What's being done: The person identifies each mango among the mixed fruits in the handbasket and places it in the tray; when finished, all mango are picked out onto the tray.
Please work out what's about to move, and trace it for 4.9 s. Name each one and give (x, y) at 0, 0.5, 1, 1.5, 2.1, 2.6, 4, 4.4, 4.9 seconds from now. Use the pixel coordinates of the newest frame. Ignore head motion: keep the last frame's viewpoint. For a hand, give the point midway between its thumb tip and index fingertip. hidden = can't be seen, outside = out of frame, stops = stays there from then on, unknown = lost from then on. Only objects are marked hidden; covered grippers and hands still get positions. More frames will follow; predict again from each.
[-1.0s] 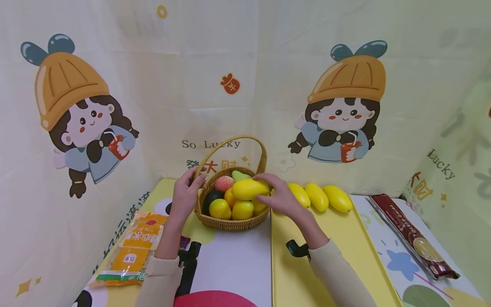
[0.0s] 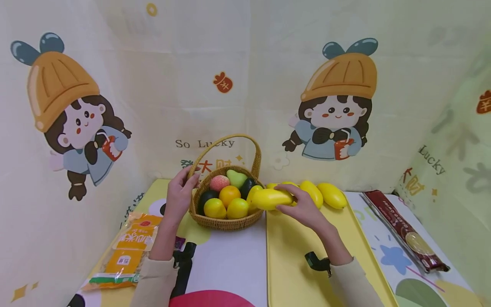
yellow mango: (271, 199) (278, 206) (283, 226) (277, 228) (276, 233) (275, 226) stops
right hand: (275, 199) (282, 206) (285, 222) (278, 213) (275, 226) (274, 224) (269, 201) (256, 195) (253, 195)

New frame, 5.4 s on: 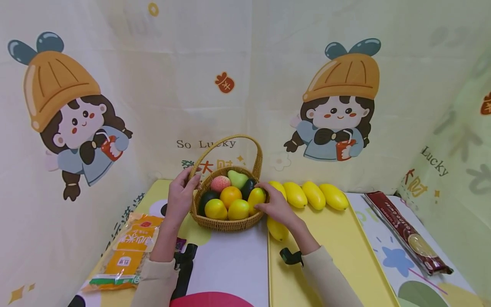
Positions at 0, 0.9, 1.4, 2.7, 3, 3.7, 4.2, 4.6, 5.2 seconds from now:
yellow mango: (257, 200) (266, 189) (281, 190) (299, 225) (301, 228) (298, 222) stops
right hand: (254, 198) (268, 185) (285, 184) (296, 212) (297, 218) (296, 221) (296, 218) (296, 212) (276, 204)

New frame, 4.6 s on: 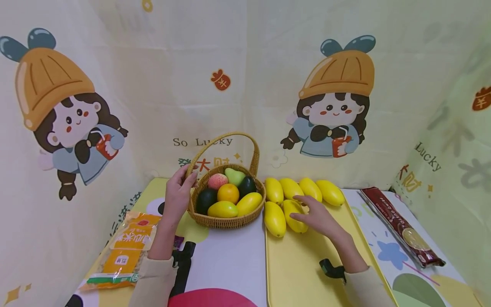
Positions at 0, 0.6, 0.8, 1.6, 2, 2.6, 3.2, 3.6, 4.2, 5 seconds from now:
yellow mango: (222, 210) (222, 210) (222, 210) (222, 210) (222, 210) (220, 208) (225, 205) (231, 205) (240, 203) (262, 198)
right hand: (292, 208) (273, 201) (262, 200) (233, 207) (226, 210) (218, 208) (228, 203) (235, 202) (245, 200) (271, 193)

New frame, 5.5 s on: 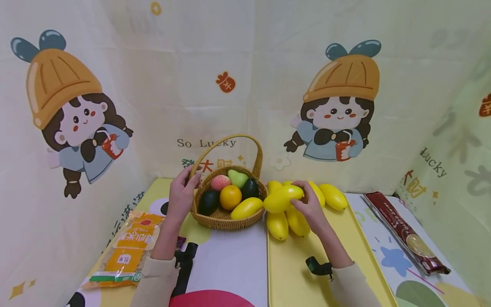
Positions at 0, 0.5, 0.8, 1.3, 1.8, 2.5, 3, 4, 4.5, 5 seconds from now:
yellow mango: (283, 199) (298, 204) (310, 209) (323, 211) (324, 226) (323, 228) (321, 225) (318, 220) stops
right hand: (293, 194) (307, 198) (320, 200) (330, 199) (326, 212) (316, 224) (322, 224) (300, 208) (274, 205) (256, 205)

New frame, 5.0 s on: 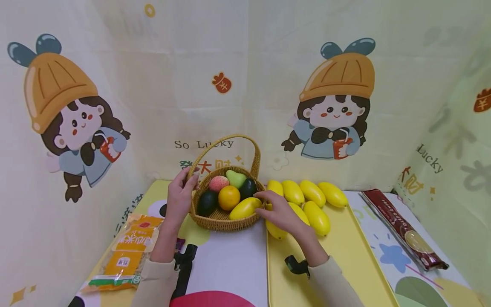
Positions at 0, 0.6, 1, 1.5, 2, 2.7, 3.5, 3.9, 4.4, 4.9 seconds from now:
yellow mango: (245, 208) (242, 209) (240, 211) (239, 209) (239, 209) (240, 200) (252, 194) (263, 195) (282, 200) (309, 202)
right hand: (254, 205) (244, 206) (239, 210) (238, 212) (237, 212) (238, 201) (252, 188) (269, 193) (288, 200) (315, 204)

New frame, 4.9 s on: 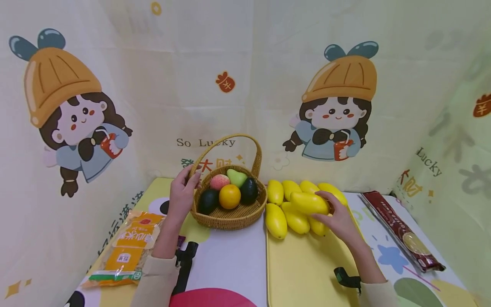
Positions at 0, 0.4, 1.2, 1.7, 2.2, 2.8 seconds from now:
yellow mango: (309, 203) (330, 206) (339, 218) (341, 224) (339, 222) (338, 218)
right hand: (315, 205) (337, 208) (345, 221) (345, 220) (342, 219) (345, 221)

